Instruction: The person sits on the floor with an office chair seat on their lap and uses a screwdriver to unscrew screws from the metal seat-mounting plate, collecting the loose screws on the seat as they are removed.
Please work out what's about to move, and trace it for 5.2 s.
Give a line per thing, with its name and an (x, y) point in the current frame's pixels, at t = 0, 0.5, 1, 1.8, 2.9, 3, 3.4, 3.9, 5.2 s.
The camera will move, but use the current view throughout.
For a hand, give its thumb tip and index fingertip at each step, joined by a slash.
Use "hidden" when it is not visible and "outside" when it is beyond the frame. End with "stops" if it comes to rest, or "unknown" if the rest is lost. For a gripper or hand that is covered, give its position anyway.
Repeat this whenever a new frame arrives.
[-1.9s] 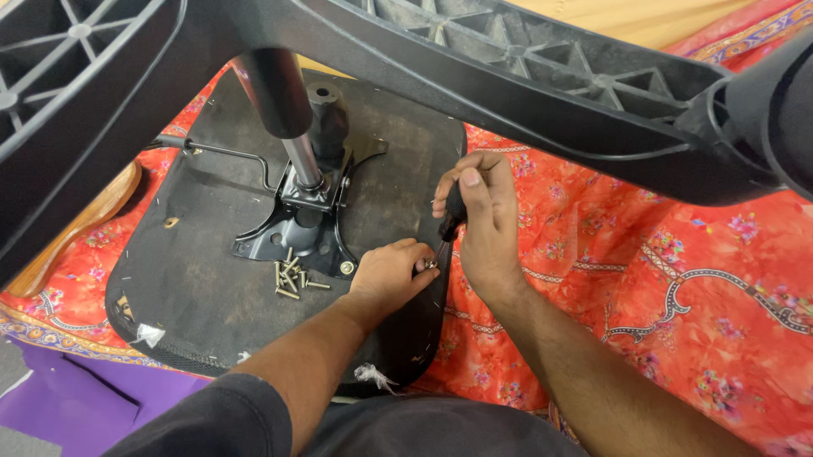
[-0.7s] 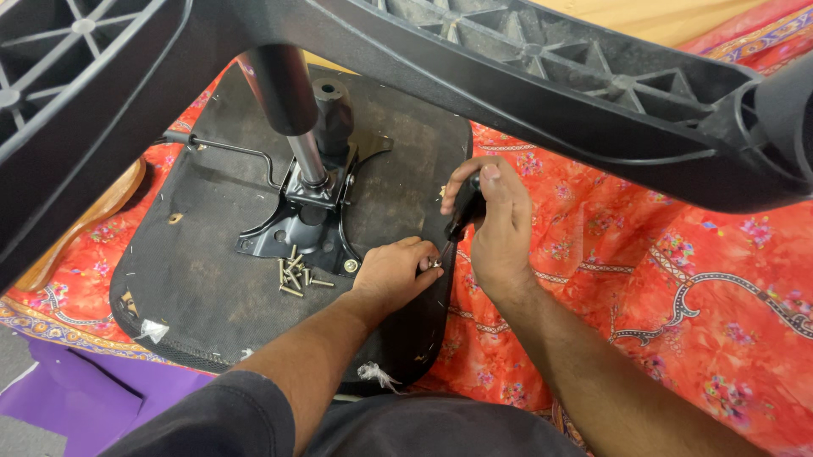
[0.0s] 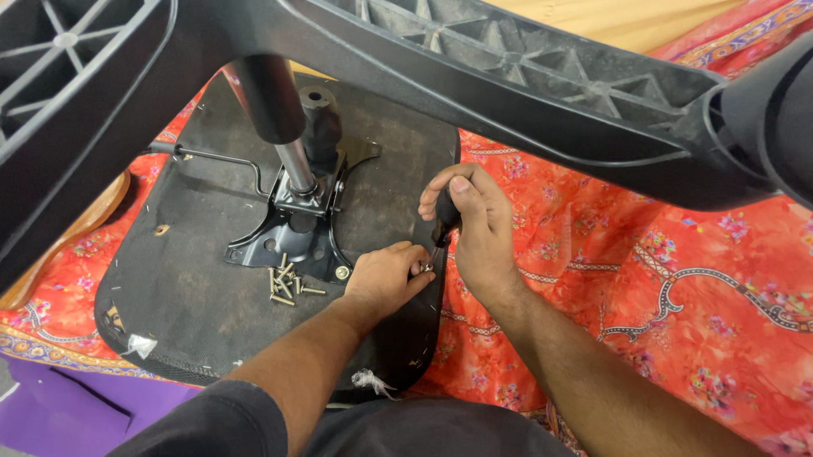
black-handled screwdriver: (443, 222) (445, 220) (445, 219) (450, 221) (460, 221) (461, 221) (456, 224) stops
right hand: (459, 179)/(436, 190) (457, 180)/(448, 191) (458, 180)/(434, 196) (464, 179)/(442, 195) (490, 182)/(469, 188) (492, 181)/(466, 190) (480, 179)/(473, 188) (477, 171)/(465, 181) (472, 174)/(466, 180)

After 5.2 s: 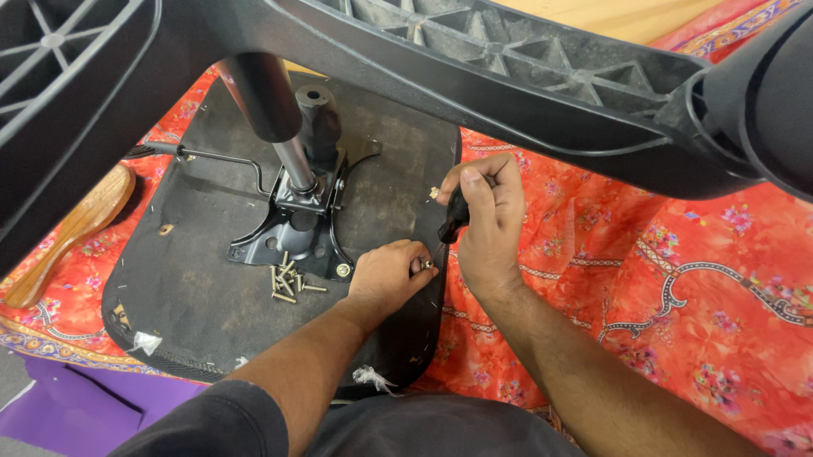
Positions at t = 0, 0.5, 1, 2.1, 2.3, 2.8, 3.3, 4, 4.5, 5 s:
right hand: (472, 170)/(467, 176) (472, 177)/(466, 179) (482, 178)/(464, 178) (478, 165)/(462, 172) (482, 170)/(451, 176) (479, 164)/(444, 177) (483, 160)/(456, 163) (479, 176)/(468, 175) (467, 174)/(456, 164) (481, 171)/(476, 162)

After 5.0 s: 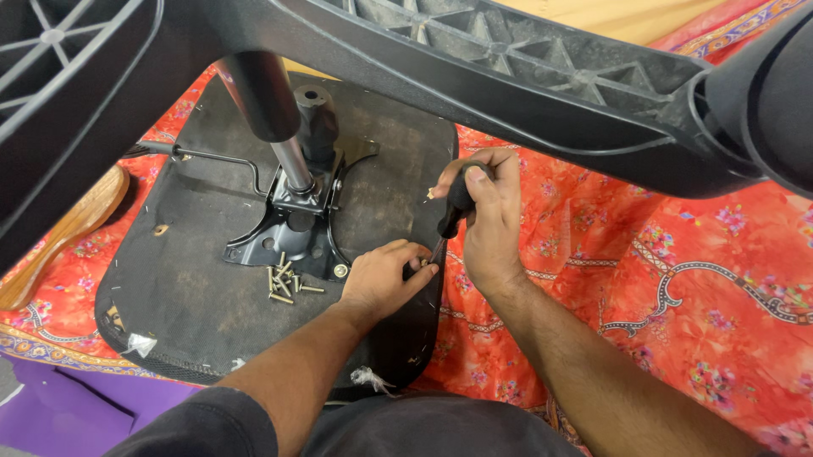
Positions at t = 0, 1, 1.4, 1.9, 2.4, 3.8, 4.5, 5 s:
black-handled screwdriver: (453, 211) (450, 211) (447, 215) (451, 218) (494, 218) (441, 207) (470, 169) (463, 179)
left hand: (434, 270)/(426, 258) (433, 270)/(425, 258) (436, 274)/(420, 264) (433, 276)/(425, 265) (435, 277)/(411, 268) (386, 262)/(395, 251) stops
right hand: (476, 172)/(471, 164) (477, 162)/(467, 167) (471, 170)/(457, 172) (473, 162)/(464, 159) (517, 155)/(502, 167) (414, 222)/(423, 171) (445, 171)/(463, 141) (456, 139)/(453, 143)

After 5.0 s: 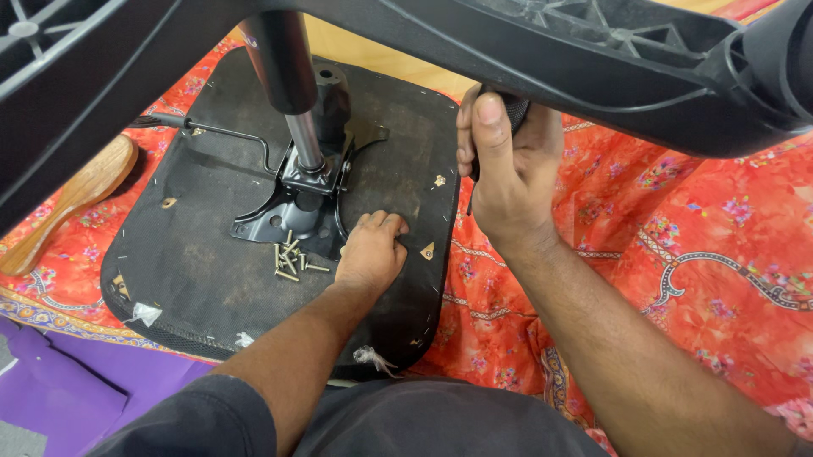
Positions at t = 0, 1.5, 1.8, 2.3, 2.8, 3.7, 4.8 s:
black-handled screwdriver: (489, 142) (476, 138) (482, 136) (481, 127) (486, 127) (490, 154) (488, 156)
black star-shaped chair base: (248, 4) (226, 26) (216, 47) (246, 12) outside stops
left hand: (393, 243)/(402, 231) (400, 244)/(404, 234) (390, 271)/(405, 252) (381, 278)/(398, 257) (382, 282)/(403, 258) (420, 303)/(424, 256) (372, 268)/(373, 243)
right hand: (487, 99)/(480, 109) (525, 119)/(458, 128) (538, 96)/(484, 105) (535, 79)/(473, 109) (488, 90)/(494, 66) (492, 142)/(516, 125) (488, 147)/(511, 126)

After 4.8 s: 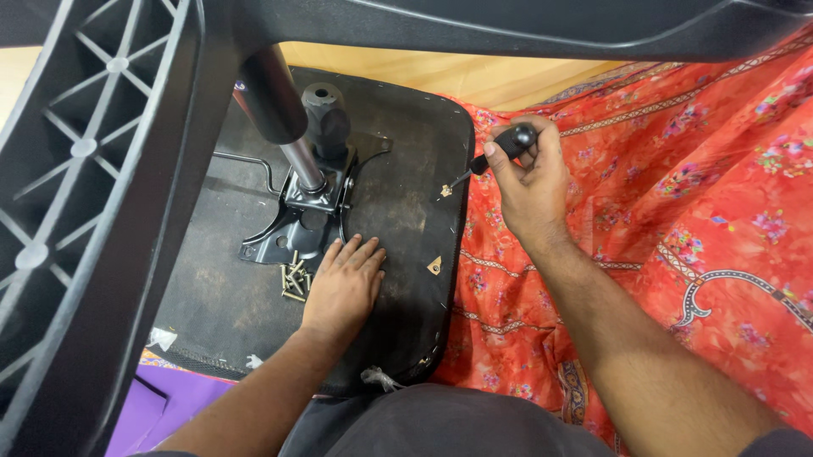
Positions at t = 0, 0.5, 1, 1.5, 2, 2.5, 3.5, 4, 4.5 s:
black-handled screwdriver: (492, 156) (491, 153) (483, 148) (477, 154) (483, 152) (485, 146) (477, 150) stops
left hand: (380, 274)/(380, 249) (381, 281)/(354, 233) (430, 307)/(424, 257) (428, 305)/(423, 255) (427, 308)/(423, 256) (428, 307)/(423, 254) (406, 318)/(394, 237) (406, 321)/(395, 235) (386, 318)/(396, 236)
right hand: (491, 147)/(514, 125) (488, 150)/(517, 121) (496, 117)/(503, 118) (469, 131)/(488, 139) (482, 136)/(498, 134) (481, 138)/(512, 130) (488, 118)/(499, 108) (499, 120)/(502, 101) (490, 125)/(502, 112)

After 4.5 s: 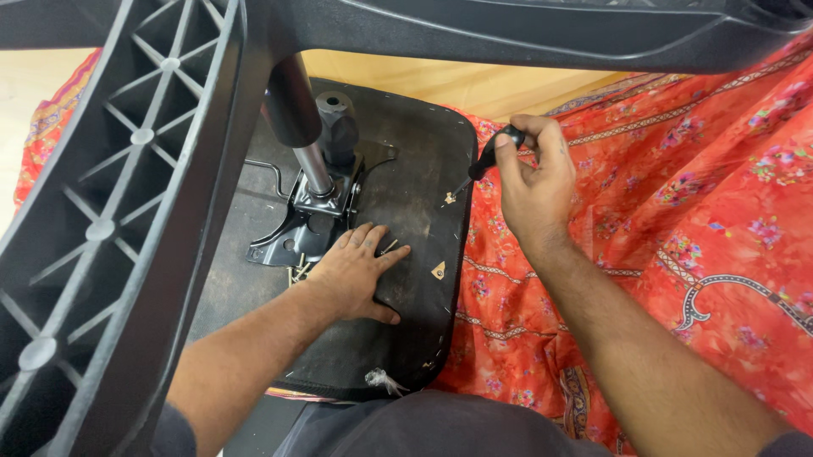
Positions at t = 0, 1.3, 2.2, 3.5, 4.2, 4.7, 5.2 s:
right hand: (502, 136)/(514, 123) (501, 146)/(512, 125) (503, 156)/(504, 132) (499, 143)/(509, 123) (505, 143)/(506, 135) (493, 144)/(513, 133) (514, 140)/(517, 132)

